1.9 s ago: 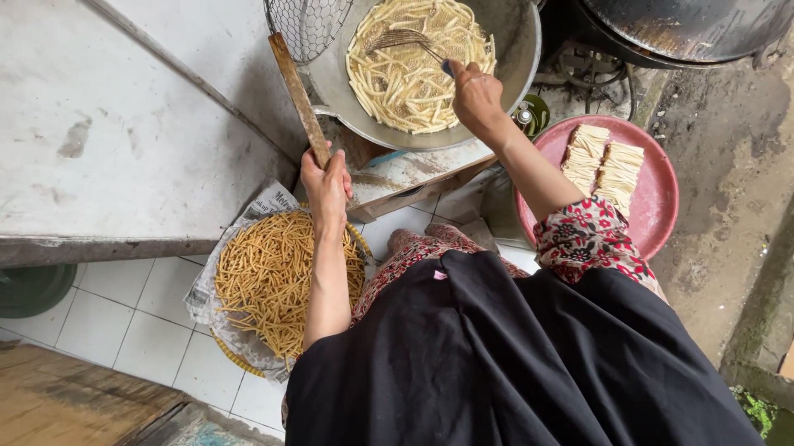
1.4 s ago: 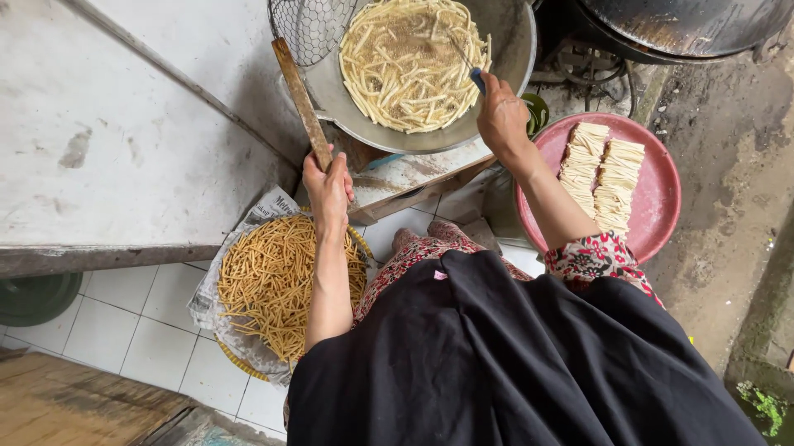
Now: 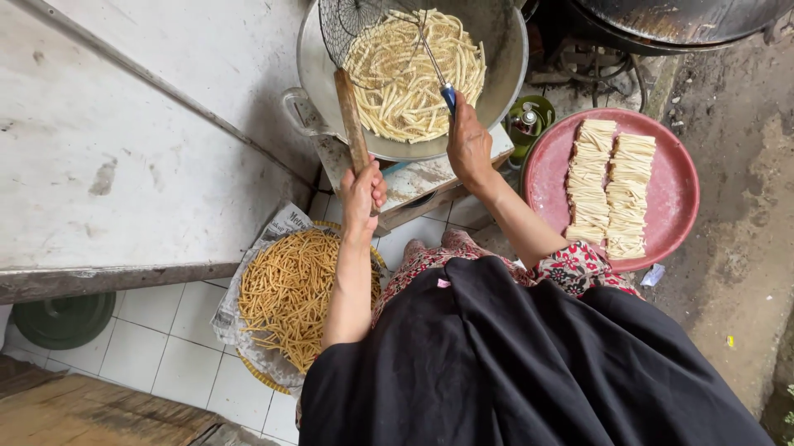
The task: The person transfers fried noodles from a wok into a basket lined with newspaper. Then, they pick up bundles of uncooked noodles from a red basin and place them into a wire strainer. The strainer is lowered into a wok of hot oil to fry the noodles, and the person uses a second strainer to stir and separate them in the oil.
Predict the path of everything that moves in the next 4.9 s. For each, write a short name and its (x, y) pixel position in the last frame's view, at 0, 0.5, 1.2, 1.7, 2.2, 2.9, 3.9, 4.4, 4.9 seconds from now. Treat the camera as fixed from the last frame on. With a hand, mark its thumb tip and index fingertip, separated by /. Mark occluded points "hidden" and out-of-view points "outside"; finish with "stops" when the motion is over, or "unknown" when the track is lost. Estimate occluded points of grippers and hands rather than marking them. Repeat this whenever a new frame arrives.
large wire strainer with wooden handle: (344, 81) (354, 75) (382, 71) (398, 64) (360, 70) (363, 65) (372, 68) (365, 77) (341, 80)
small wire skimmer with blue handle: (428, 52) (394, 82) (399, 64) (403, 68) (452, 42) (451, 63) (433, 39) (457, 53) (470, 45)
batch of loose pale noodles: (409, 77) (409, 77) (409, 77) (409, 77) (409, 77) (418, 69) (436, 55) (426, 60) (423, 61)
left hand: (373, 162)/(372, 158) (383, 164)/(385, 160) (416, 167)/(412, 168) (417, 144)/(422, 152) (399, 156)/(402, 144) (403, 159)/(407, 143) (406, 153)/(402, 144) (402, 154)/(404, 147) (391, 153)/(385, 147)
right hand: (450, 120)/(453, 96) (409, 131)/(414, 139) (394, 133)/(400, 127) (413, 133)/(417, 122) (469, 117)/(469, 109) (465, 104)/(459, 106) (458, 98)/(451, 100) (466, 103)/(460, 102) (481, 98)/(483, 80)

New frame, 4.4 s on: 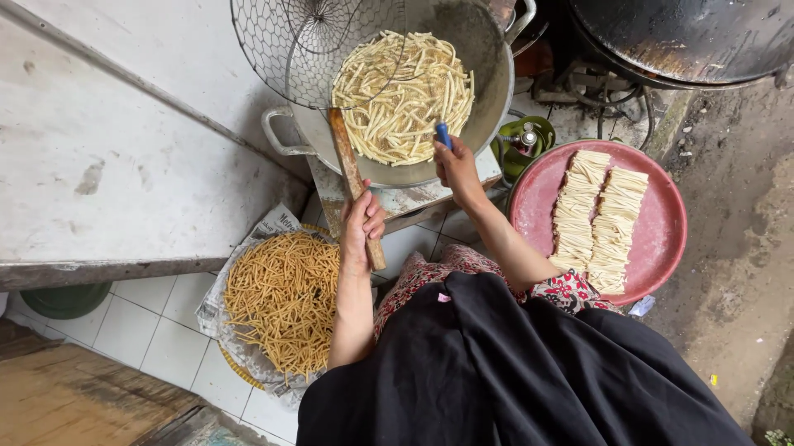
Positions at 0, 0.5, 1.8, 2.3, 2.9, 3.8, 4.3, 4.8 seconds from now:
large wire strainer with wooden handle: (336, 115) (313, 116) (307, 121) (307, 124) (299, 124) (273, 122) stops
small wire skimmer with blue handle: (433, 94) (442, 91) (449, 87) (447, 89) (444, 92) (406, 120) (425, 120) (434, 141)
batch of loose pale noodles: (403, 98) (398, 101) (395, 98) (395, 98) (395, 98) (394, 98) (382, 102) (380, 103)
left hand: (367, 191)/(371, 183) (358, 188)/(355, 180) (352, 192)/(347, 184) (353, 193)/(346, 184) (348, 192)/(341, 184) (330, 186)/(324, 180) stops
right hand: (438, 144)/(434, 141) (450, 142)/(454, 125) (466, 154)/(474, 136) (463, 154)/(470, 142) (464, 154)/(470, 145) (436, 160)/(443, 152) (471, 163)/(473, 145) (493, 176)/(491, 155)

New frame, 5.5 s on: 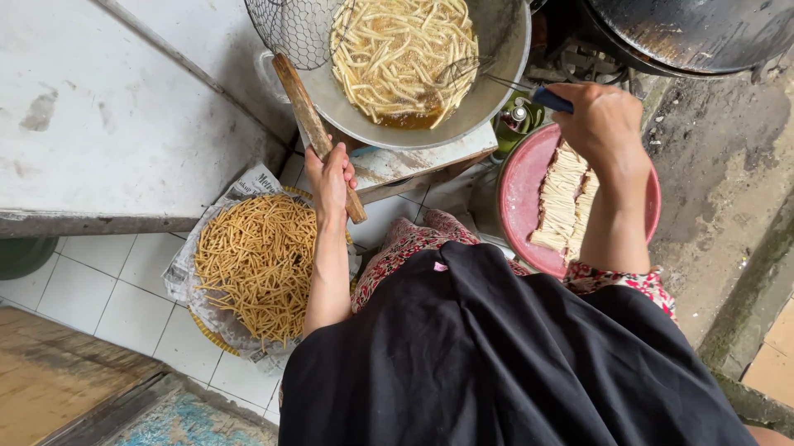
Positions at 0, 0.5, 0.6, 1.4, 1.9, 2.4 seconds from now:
small wire skimmer with blue handle: (489, 77) (479, 70) (473, 62) (471, 48) (478, 31) (476, 30)
right hand: (560, 104)/(552, 83) (534, 77)/(524, 75) (537, 83)/(518, 69) (510, 92)/(504, 75) (508, 85)/(511, 59) (505, 85)/(505, 58)

